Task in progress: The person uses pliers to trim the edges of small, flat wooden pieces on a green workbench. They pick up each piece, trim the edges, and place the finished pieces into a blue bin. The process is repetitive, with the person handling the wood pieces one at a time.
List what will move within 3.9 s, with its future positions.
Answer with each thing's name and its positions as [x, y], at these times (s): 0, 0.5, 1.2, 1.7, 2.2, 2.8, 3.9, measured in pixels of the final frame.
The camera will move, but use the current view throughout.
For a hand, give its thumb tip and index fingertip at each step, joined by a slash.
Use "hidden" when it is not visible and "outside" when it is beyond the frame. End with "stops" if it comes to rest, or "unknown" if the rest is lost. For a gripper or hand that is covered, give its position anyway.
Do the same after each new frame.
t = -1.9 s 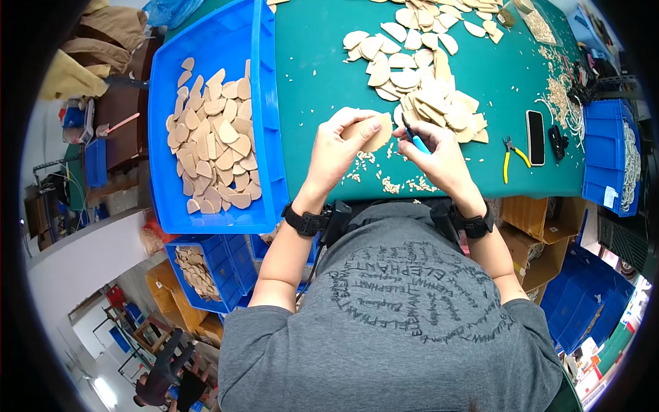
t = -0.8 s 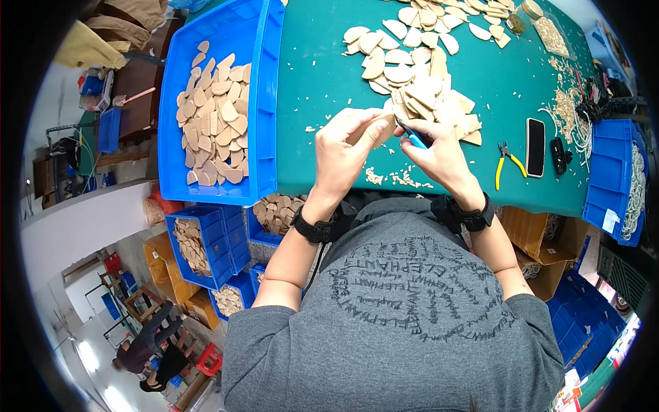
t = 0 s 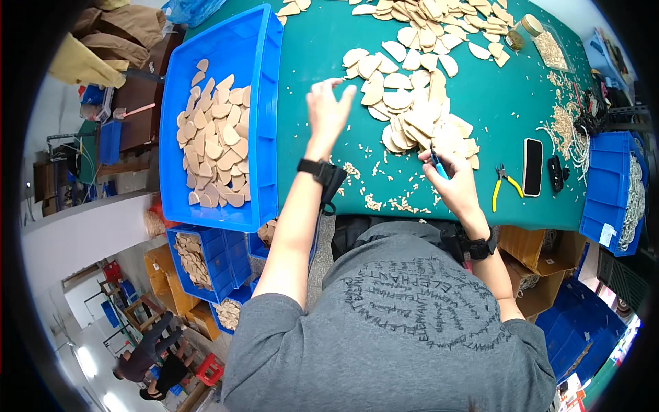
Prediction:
blue-handled cutting pliers: [439, 165] [419, 149] [415, 148] [412, 147] [434, 143] [431, 142] [420, 144]
half-round wooden piece: hidden [377, 114] [374, 144] [372, 143] hidden hidden hidden
half-round wooden piece: [397, 100] [397, 100] [397, 100] [397, 100] [397, 100] [394, 120] [381, 139]
left hand: [354, 92]/[337, 82] [385, 114]/[389, 110] [390, 147]/[388, 134] [387, 148]/[384, 135] [287, 92]/[271, 83] [403, 116]/[406, 112] [391, 140]/[390, 131]
right hand: [426, 166]/[422, 158] [407, 153]/[408, 138] [402, 153]/[399, 139] [401, 154]/[397, 146] [420, 146]/[418, 140] [421, 145]/[421, 133] [410, 147]/[407, 140]

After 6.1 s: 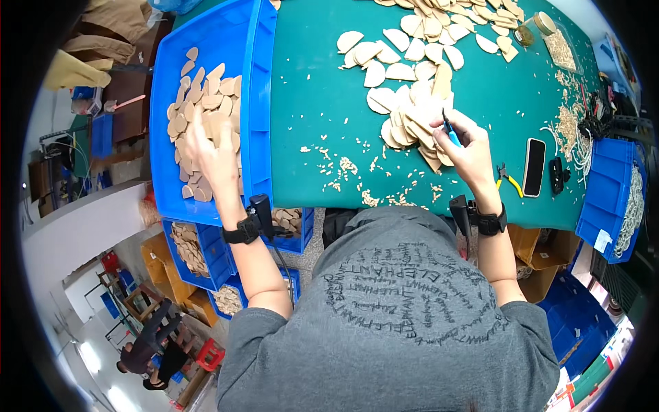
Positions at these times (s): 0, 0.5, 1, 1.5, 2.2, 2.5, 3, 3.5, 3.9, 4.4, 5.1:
blue-handled cutting pliers: [450, 131] [455, 137] [423, 136] [424, 145] [435, 138] [441, 139] [440, 138] [424, 140] [422, 144] [421, 145] [434, 136]
half-round wooden piece: [384, 98] [386, 96] [389, 135] [385, 148] [342, 142] [199, 127] hidden hidden hidden hidden hidden
half-round wooden piece: hidden hidden [376, 110] [376, 110] [376, 110] [376, 110] [378, 106] [382, 138] [382, 146] [381, 144] [326, 158]
left hand: [225, 121]/[208, 112] [390, 104]/[394, 94] [390, 125]/[394, 120] [394, 137]/[392, 127] [357, 132]/[356, 145] [205, 112]/[206, 119] [385, 115]/[380, 106] [397, 137]/[398, 123] [397, 142]/[398, 126] [396, 143]/[396, 127] [330, 117]/[332, 157]
right hand: [437, 131]/[435, 124] [441, 136]/[441, 127] [411, 142]/[411, 123] [412, 152]/[410, 135] [420, 138]/[420, 135] [429, 140]/[429, 135] [427, 138]/[428, 126] [412, 144]/[410, 120] [410, 148]/[409, 127] [411, 149]/[408, 135] [421, 135]/[421, 128]

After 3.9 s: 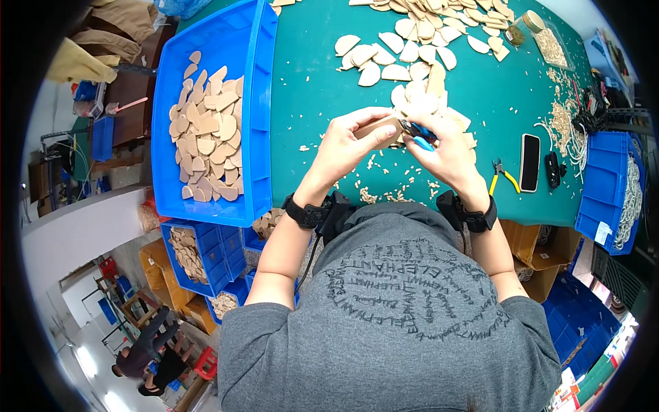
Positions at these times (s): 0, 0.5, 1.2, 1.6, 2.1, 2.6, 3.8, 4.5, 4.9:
blue-handled cutting pliers: [418, 135] [417, 137] [429, 128] [429, 126] [438, 126] [412, 126] [415, 133] [426, 135] [427, 128]
half-round wooden piece: [379, 131] [378, 129] [325, 140] hidden hidden hidden hidden hidden hidden
half-round wooden piece: [346, 44] [346, 44] [346, 44] [346, 44] [339, 45] [375, 108] [376, 125] [241, 108] hidden
left hand: [394, 131]/[394, 118] [393, 132]/[393, 118] [330, 108]/[332, 146] [208, 96]/[206, 97] [341, 56]/[344, 43] [372, 107]/[366, 100] [377, 128]/[368, 116] [236, 113]/[232, 99] [361, 58]/[352, 43]
right hand: [407, 139]/[405, 119] [408, 141]/[405, 127] [417, 127]/[416, 121] [416, 127]/[416, 116] [427, 125]/[430, 113] [402, 129]/[402, 111] [403, 134]/[400, 131] [411, 138]/[411, 135] [415, 130]/[412, 117]

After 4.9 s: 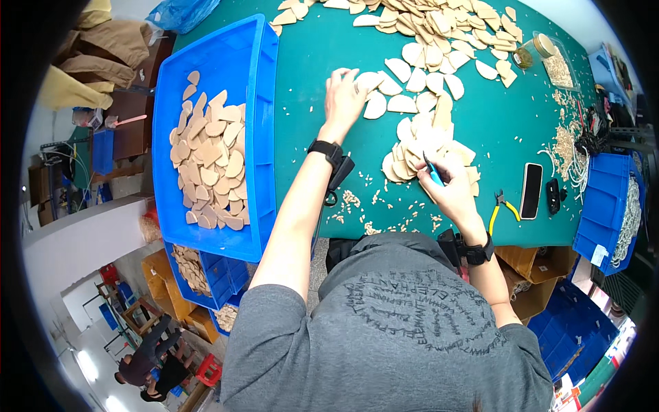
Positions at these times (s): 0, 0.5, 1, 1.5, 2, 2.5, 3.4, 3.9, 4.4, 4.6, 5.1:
blue-handled cutting pliers: [432, 172] [429, 170] [423, 193] [421, 197] [420, 195] [426, 188] [436, 175] [420, 180] [422, 187] stops
half-round wooden piece: [368, 81] [369, 104] [379, 180] [379, 188] [379, 183] [379, 178] [273, 106] [235, 84] stops
half-round wooden piece: hidden [360, 88] [360, 88] [360, 88] [360, 88] [360, 88] [364, 87] [378, 146] [381, 181] stops
left hand: [365, 88]/[356, 71] [372, 111]/[367, 104] [382, 182]/[379, 179] [387, 198]/[387, 180] unknown
right hand: [421, 174]/[418, 160] [419, 172]/[418, 162] [407, 197]/[405, 181] [407, 203]/[407, 183] [407, 201]/[406, 186] [414, 190]/[413, 186] [424, 176]/[423, 165] [407, 184]/[407, 167] [406, 188]/[406, 176] [406, 187]/[406, 178] [407, 187]/[407, 182]

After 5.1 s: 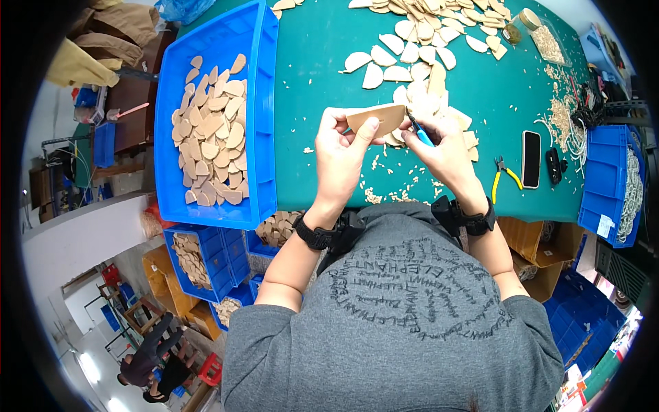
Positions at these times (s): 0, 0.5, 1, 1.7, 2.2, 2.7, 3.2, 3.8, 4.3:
blue-handled cutting pliers: [420, 132] [432, 123] [434, 119] [423, 124] [410, 139] [413, 136] [417, 131] [436, 119] [436, 119]
half-round wooden piece: [377, 119] [349, 111] hidden hidden hidden hidden hidden hidden hidden
half-round wooden piece: [356, 61] [356, 61] [356, 61] [368, 77] [361, 113] [368, 124] [362, 119] hidden hidden
half-round wooden piece: [373, 76] [373, 76] [373, 76] [373, 76] [373, 76] [373, 76] [373, 76] [373, 76] [382, 87]
left hand: [375, 119]/[362, 113] [338, 109]/[339, 105] [202, 114]/[185, 128] [370, 74]/[367, 74] [362, 108]/[363, 94] [374, 121]/[370, 101] [362, 112]/[366, 97] [262, 76]/[249, 75] [386, 87]/[383, 81]
right hand: [405, 134]/[404, 130] [415, 123]/[413, 123] [420, 119]/[417, 118] [411, 125]/[410, 118] [398, 144]/[397, 130] [398, 138]/[397, 128] [401, 131]/[398, 127] [422, 120]/[421, 118] [425, 119]/[424, 111]

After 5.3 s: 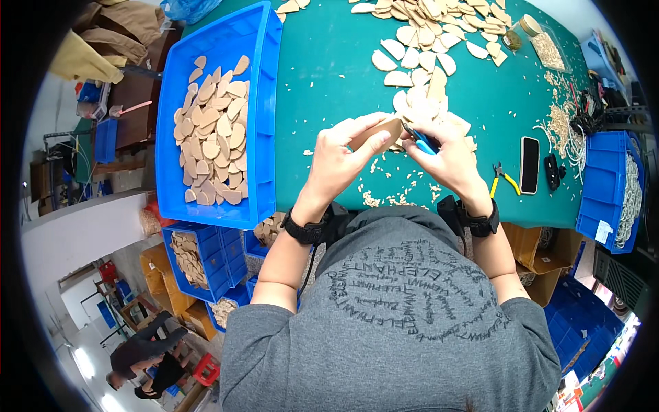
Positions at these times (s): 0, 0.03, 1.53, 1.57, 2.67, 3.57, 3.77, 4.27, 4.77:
blue-handled cutting pliers: [420, 141] [420, 142] [448, 134] [448, 136] [421, 141] [420, 141] [420, 140] [430, 133] [449, 129]
half-round wooden piece: [383, 61] [383, 61] [386, 60] [386, 61] [381, 133] [382, 136] [380, 134] [209, 111] hidden
left hand: [386, 136]/[384, 118] [386, 137]/[384, 118] [389, 67]/[369, 61] [388, 65]/[371, 60] [387, 125]/[385, 113] [390, 128]/[389, 118] [386, 127]/[386, 117] [216, 113]/[200, 113] [395, 55]/[380, 48]
right hand: [407, 144]/[406, 135] [407, 145]/[406, 136] [434, 133]/[433, 124] [436, 134]/[435, 125] [405, 144]/[405, 132] [408, 146]/[405, 136] [409, 142]/[406, 136] [418, 135]/[415, 127] [439, 129]/[437, 124]

